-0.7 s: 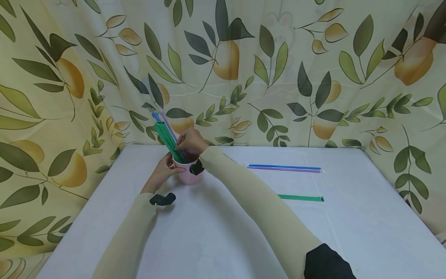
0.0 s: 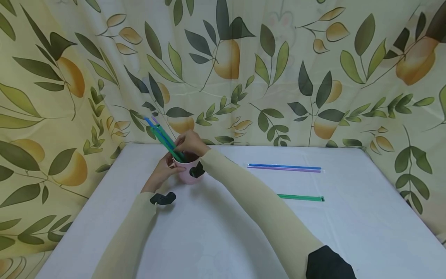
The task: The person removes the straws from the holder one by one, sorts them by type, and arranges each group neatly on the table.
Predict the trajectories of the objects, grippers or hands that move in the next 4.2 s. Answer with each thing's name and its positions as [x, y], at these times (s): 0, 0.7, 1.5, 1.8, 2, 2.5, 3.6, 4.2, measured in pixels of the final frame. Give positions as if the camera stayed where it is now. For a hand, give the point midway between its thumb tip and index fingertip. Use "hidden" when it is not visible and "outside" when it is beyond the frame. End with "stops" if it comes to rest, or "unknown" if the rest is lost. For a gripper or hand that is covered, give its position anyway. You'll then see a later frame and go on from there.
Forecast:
green wrapped straw: [169, 143] [178, 135] [181, 114] [185, 104] [193, 109] [224, 148] [292, 180] [290, 186]
right hand: [183, 149] [185, 136] [186, 109] [191, 101] [197, 106] [225, 144] [288, 180] [287, 185]

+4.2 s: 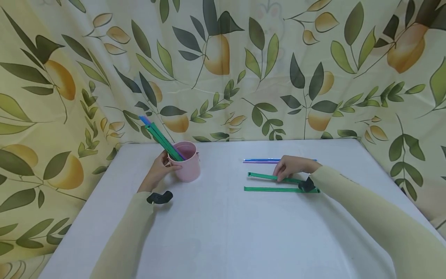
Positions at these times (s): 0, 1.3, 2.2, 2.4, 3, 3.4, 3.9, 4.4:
green wrapped straw: [284, 180] [277, 186] stops
right hand: [283, 179] [282, 175] [259, 135] [246, 126] [208, 122] [189, 129] [179, 144] [177, 149]

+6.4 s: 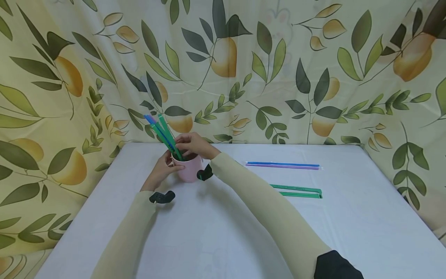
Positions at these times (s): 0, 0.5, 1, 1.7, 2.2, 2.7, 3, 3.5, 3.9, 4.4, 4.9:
green wrapped straw: [171, 139] [173, 135] [175, 127] [182, 116] [209, 143] [246, 165] [267, 174] [283, 180] [282, 184] [282, 187] [282, 191]
right hand: [183, 145] [183, 140] [183, 127] [191, 115] [216, 142] [250, 163] [271, 172] [286, 178] [285, 183] stops

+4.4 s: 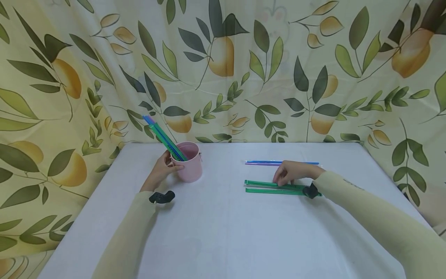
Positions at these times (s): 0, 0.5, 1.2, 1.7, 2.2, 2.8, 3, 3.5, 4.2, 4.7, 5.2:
right hand: [283, 184] [283, 182] [276, 169] [260, 150] [235, 137] [214, 134] [211, 134] [198, 136] [178, 146] [180, 142] [179, 147]

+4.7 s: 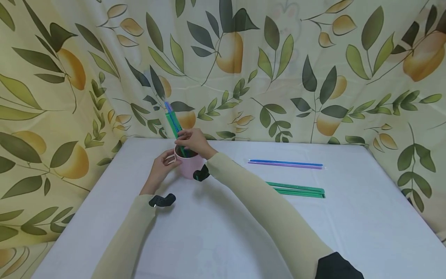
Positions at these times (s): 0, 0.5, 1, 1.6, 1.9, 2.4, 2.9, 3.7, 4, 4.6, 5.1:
green wrapped straw: [176, 136] [172, 139] [170, 141] [177, 134] [179, 131] [182, 121] [184, 110] [211, 133] [225, 146] [259, 155] [289, 159]
right hand: [184, 139] [183, 144] [182, 146] [186, 136] [187, 132] [190, 121] [192, 106] [218, 132] [231, 145] [264, 154] [290, 156]

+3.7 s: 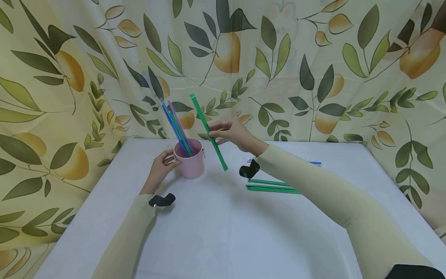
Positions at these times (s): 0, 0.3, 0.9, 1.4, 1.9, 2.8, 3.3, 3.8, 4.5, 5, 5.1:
green wrapped straw: [209, 133] [224, 146] [257, 154] [288, 158] [287, 170] [285, 192] [289, 198] stops
right hand: [216, 131] [230, 145] [262, 153] [289, 155] [288, 168] [288, 193] [290, 197] [291, 192] [284, 162] [261, 137] [254, 134]

